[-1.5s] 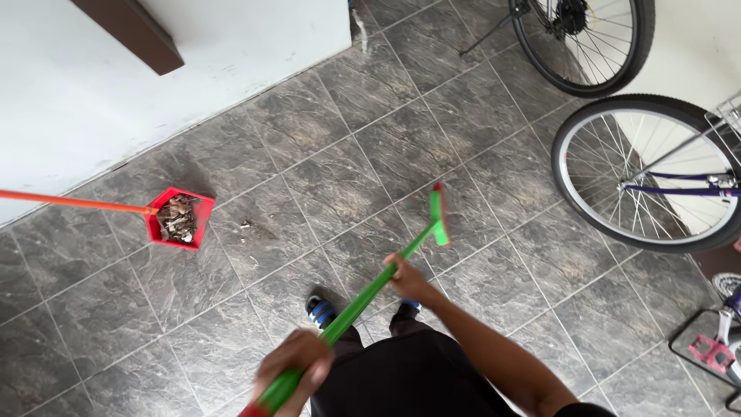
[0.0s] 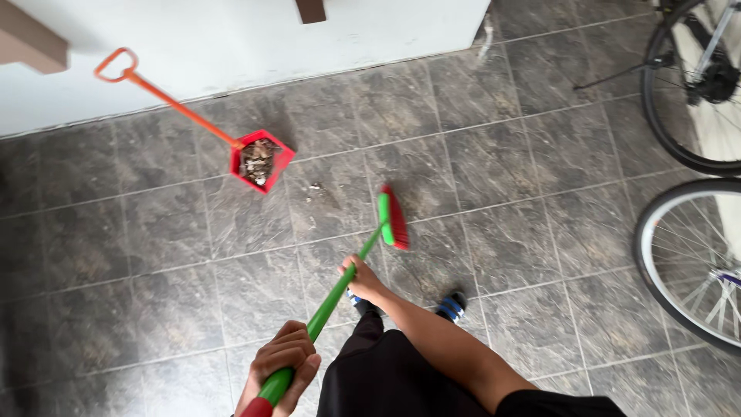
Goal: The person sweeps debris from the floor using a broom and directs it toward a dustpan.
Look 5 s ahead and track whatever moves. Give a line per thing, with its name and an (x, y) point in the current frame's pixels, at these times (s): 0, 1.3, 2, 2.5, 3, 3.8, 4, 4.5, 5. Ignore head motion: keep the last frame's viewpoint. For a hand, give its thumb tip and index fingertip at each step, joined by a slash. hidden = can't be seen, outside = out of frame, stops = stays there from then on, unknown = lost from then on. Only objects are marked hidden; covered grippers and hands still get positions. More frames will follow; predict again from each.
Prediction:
green broom with red bristles: (340, 287) (305, 243) (271, 257) (259, 269) (269, 277) (299, 307) (310, 319) (307, 307) (351, 298)
left hand: (321, 353)/(298, 375) (287, 275)/(285, 295) (248, 303)/(253, 319) (225, 334)/(229, 341) (206, 357)/(216, 366) outside (240, 390)/(230, 403) (254, 406)/(228, 413) (322, 399)/(304, 395)
right hand: (338, 269)/(346, 268) (309, 218)/(321, 191) (277, 239)/(278, 227) (276, 245)/(277, 245) (282, 251)/(286, 249) (296, 300)/(309, 295) (320, 309)/(334, 305) (299, 301)/(311, 296) (330, 293)/(342, 294)

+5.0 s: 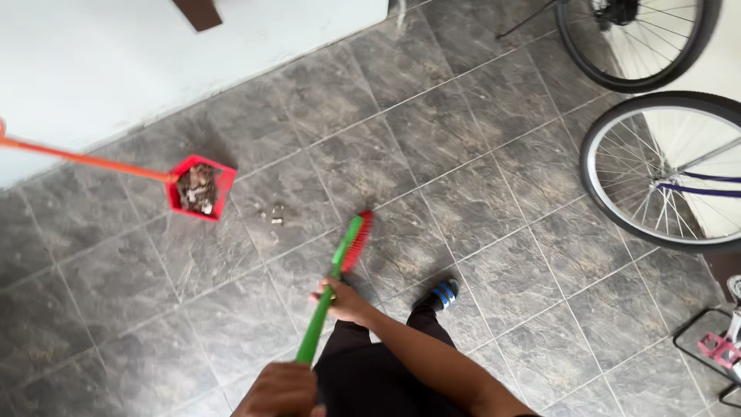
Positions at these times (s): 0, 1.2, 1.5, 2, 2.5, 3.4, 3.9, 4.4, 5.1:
green broom with red bristles: (325, 299) (403, 278) (436, 284) (363, 293) (377, 322) (319, 315) (472, 404) (397, 356) outside
left hand: (314, 408)/(295, 409) (388, 348)/(376, 351) (382, 330)/(376, 333) (350, 358)/(334, 377) (350, 413)/(339, 414) (274, 406)/(271, 407) outside outside outside
right hand: (308, 299)/(320, 296) (388, 274)/(392, 270) (443, 276)/(447, 262) (352, 274)/(359, 268) (368, 306)/(381, 303) (314, 311)/(326, 303) (463, 383)/(471, 376) (375, 340)/(385, 333) (481, 410)/(490, 407)

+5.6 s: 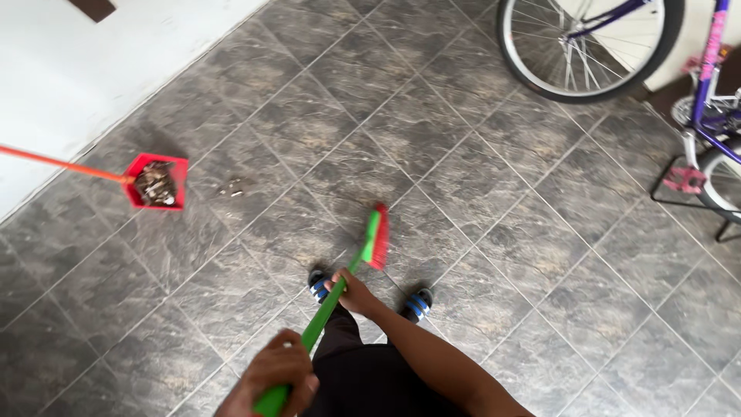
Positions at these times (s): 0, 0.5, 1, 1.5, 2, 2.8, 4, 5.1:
green broom with red bristles: (330, 301) (348, 324) (295, 311) (199, 278) (235, 303) (206, 249) (151, 224) (59, 295)
left hand: (314, 380)/(290, 389) (293, 370)/(295, 371) (245, 348)/(235, 353) (143, 384)/(136, 404) (126, 327)/(118, 345) (58, 306)/(81, 308) (23, 274)/(4, 296) outside
right hand: (325, 285)/(336, 283) (371, 303)/(379, 299) (321, 296)/(329, 292) (221, 269)/(233, 266) (276, 291)/(287, 287) (256, 236)/(262, 223) (175, 223)/(189, 220) (111, 298)/(123, 294)

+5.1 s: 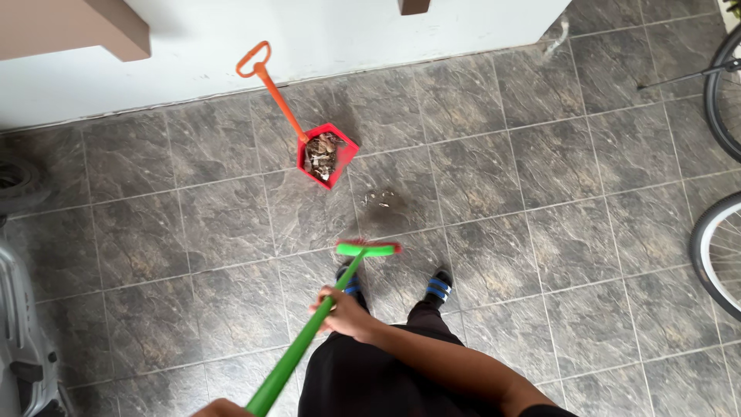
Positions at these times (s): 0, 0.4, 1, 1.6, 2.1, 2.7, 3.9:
green broom with red bristles: (317, 319) (264, 302) (219, 320) (264, 264) (283, 282) (390, 295) (402, 288)
left hand: outside (248, 341)/(234, 333) outside (212, 284)/(212, 265) (229, 328)/(225, 307) (348, 324)/(353, 321) (392, 327)/(399, 324)
right hand: (312, 306)/(321, 305) (264, 277)/(274, 275) (230, 299)/(243, 295) (281, 247)/(288, 244) (296, 258)/(307, 256) (406, 272)/(415, 270) (404, 263)/(413, 265)

